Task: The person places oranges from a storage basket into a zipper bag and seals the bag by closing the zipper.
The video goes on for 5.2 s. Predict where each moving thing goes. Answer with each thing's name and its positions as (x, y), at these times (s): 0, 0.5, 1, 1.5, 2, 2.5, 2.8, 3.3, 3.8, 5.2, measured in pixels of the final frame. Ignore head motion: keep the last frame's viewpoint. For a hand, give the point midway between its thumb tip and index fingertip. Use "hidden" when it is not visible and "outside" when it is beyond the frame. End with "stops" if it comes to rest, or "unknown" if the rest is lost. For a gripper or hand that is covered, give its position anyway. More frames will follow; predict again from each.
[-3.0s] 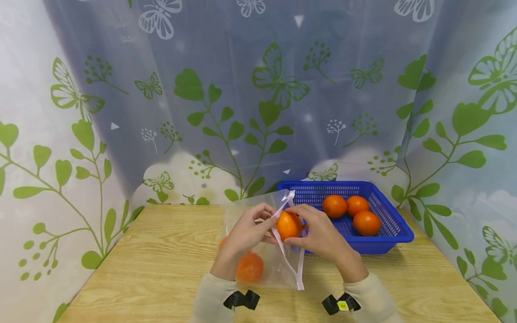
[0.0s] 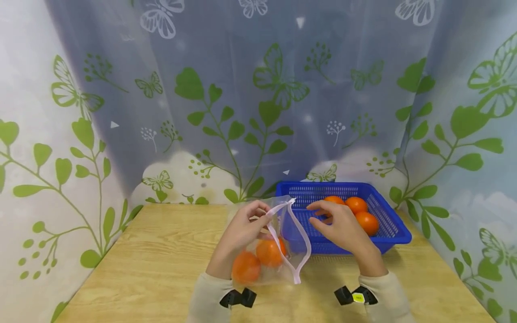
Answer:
orange: (366, 223) (366, 223) (366, 223) (366, 223) (366, 223) (362, 224) (362, 223) (363, 224) (364, 224) (350, 207)
right hand: (307, 213) (318, 205) (327, 201) (336, 200) (346, 205) (353, 214) (355, 215) (354, 216) (353, 217) (339, 199)

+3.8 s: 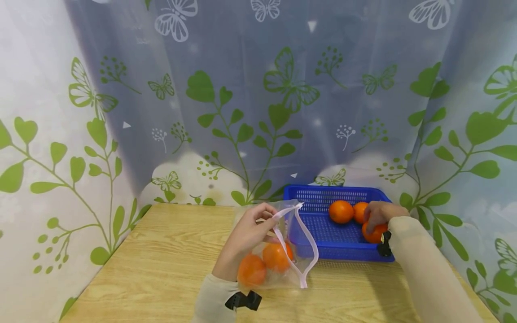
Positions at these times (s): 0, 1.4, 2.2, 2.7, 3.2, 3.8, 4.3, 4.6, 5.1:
orange: (374, 231) (361, 212) (353, 206) (344, 207) (340, 214) (336, 228) (329, 232) stops
right hand: (362, 222) (348, 204) (342, 199) (335, 199) (332, 208) (332, 221) (325, 226) stops

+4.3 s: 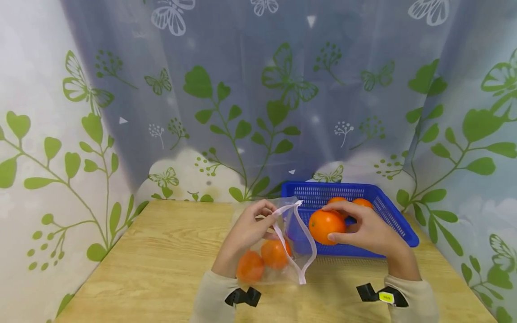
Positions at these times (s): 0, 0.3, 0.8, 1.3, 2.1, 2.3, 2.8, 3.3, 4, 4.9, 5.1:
orange: (327, 227) (327, 226) (329, 224) (325, 223) (306, 230) (304, 232) (297, 229) (293, 229) (292, 230) (289, 232) (288, 233)
right hand: (322, 222) (322, 220) (325, 218) (321, 218) (304, 224) (299, 228) (292, 226) (287, 227) stops

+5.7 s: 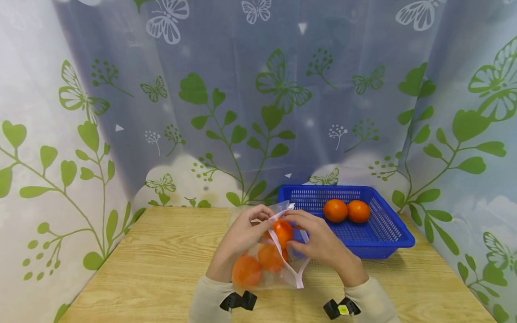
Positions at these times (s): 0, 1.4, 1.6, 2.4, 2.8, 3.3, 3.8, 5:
orange: (279, 233) (261, 245) stops
right hand: (283, 229) (303, 220) (309, 214) (318, 199) (320, 196) (325, 198) (325, 205) (326, 213)

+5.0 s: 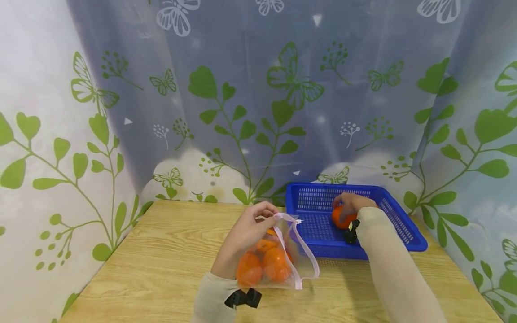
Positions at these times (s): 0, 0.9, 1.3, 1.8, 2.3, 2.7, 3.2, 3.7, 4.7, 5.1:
orange: (345, 215) (342, 208) (336, 203) (332, 205) (326, 207) (325, 211) (325, 215) (329, 221) (320, 235) (312, 241)
right hand: (334, 212) (332, 204) (326, 200) (322, 202) (318, 204) (316, 208) (316, 213) (321, 219) (311, 231) (304, 237)

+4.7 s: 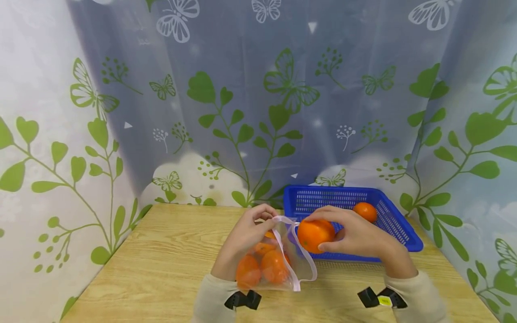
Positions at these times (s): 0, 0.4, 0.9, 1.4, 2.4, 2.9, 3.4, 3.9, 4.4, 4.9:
orange: (316, 235) (308, 241) (299, 249) (296, 253) (296, 266) (297, 268) (286, 255) (283, 241) (281, 239) (276, 238)
right hand: (308, 232) (301, 238) (292, 246) (289, 250) (286, 257) (290, 266) (282, 253) (278, 238) stops

